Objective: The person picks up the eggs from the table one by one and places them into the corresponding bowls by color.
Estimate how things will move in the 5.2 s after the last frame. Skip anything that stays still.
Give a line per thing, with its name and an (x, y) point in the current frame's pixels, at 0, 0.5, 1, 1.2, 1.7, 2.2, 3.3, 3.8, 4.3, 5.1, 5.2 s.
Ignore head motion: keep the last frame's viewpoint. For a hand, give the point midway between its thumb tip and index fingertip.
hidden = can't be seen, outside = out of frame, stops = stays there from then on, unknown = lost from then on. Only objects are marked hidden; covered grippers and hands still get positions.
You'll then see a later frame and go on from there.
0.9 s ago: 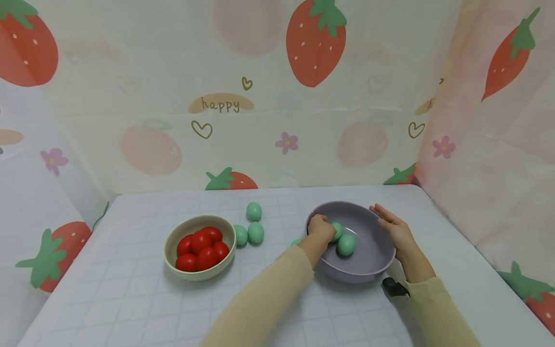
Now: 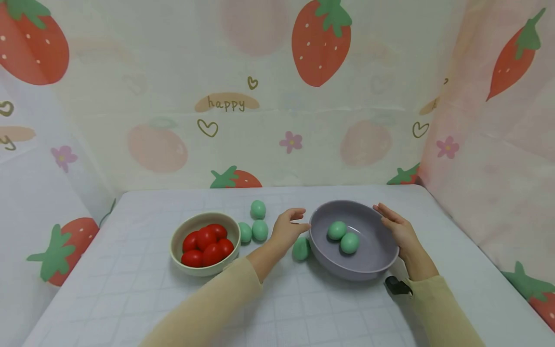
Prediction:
mint green egg: (301, 249) (301, 249) (301, 249) (301, 248) (300, 248) (298, 249) (296, 233) (310, 225) (336, 229) (366, 256) (366, 258)
left hand: (303, 214) (297, 228) (297, 232) (301, 237) (301, 238) (299, 239) (294, 225) (306, 217) (332, 221) (360, 249) (360, 250)

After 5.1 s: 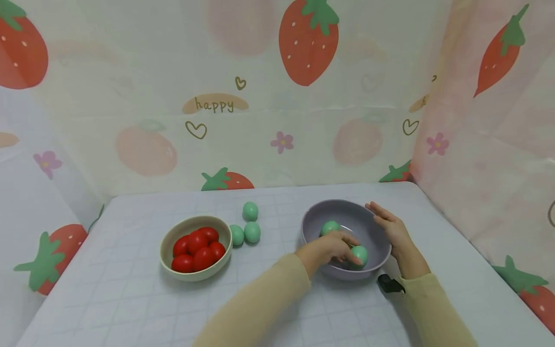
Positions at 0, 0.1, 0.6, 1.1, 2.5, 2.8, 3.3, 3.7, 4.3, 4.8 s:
mint green egg: (358, 255) (358, 257) (358, 262) (356, 261) (345, 258) stops
left hand: (352, 248) (352, 250) (351, 254) (351, 254) (326, 224) (300, 215) (263, 219) (257, 221) (259, 224) (260, 225)

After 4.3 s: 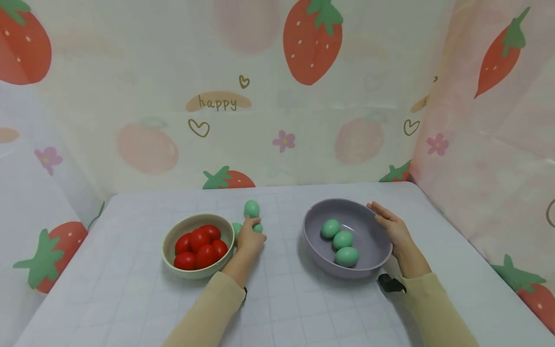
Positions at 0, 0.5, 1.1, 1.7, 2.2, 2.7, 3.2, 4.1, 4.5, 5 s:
mint green egg: (258, 228) (262, 231) (263, 231) (266, 230) (272, 230) (287, 224) (307, 218) (325, 219) (326, 221) (329, 229)
left hand: (260, 223) (262, 224) (264, 225) (267, 224) (273, 222) (286, 217) (303, 211) (322, 212) (322, 214) (325, 221)

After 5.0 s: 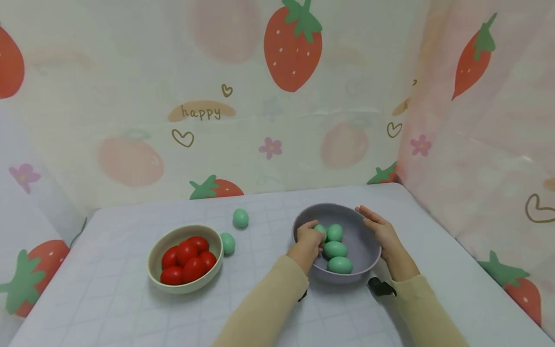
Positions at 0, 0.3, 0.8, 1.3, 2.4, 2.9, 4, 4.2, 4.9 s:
mint green egg: (240, 219) (240, 219) (240, 219) (240, 219) (240, 219) (240, 219) (244, 214) (244, 215) (254, 219)
left hand: (314, 225) (314, 227) (310, 225) (313, 223) (259, 214) (243, 208) (244, 211) (243, 211) (254, 213)

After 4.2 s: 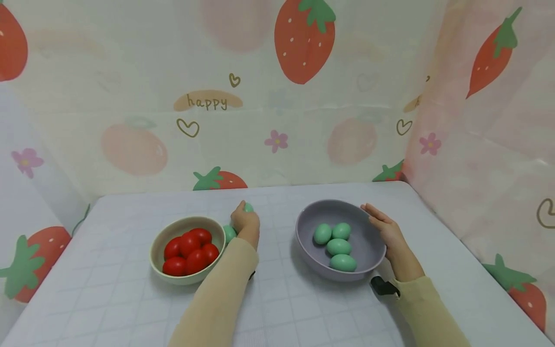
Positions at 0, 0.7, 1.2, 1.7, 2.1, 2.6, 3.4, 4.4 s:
mint green egg: (248, 209) (258, 214) (270, 216) (286, 219) (308, 226) (319, 221) (323, 229) (318, 232)
left hand: (247, 205) (257, 208) (269, 210) (283, 213) (304, 221) (315, 215) (318, 223) (306, 217)

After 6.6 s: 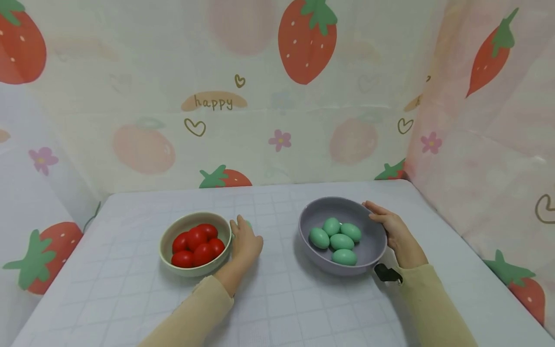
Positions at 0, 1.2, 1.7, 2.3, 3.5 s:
mint green egg: (248, 227) (257, 230) (278, 223) (315, 228) (329, 253)
left hand: (247, 223) (258, 221) (277, 216) (311, 222) (325, 246)

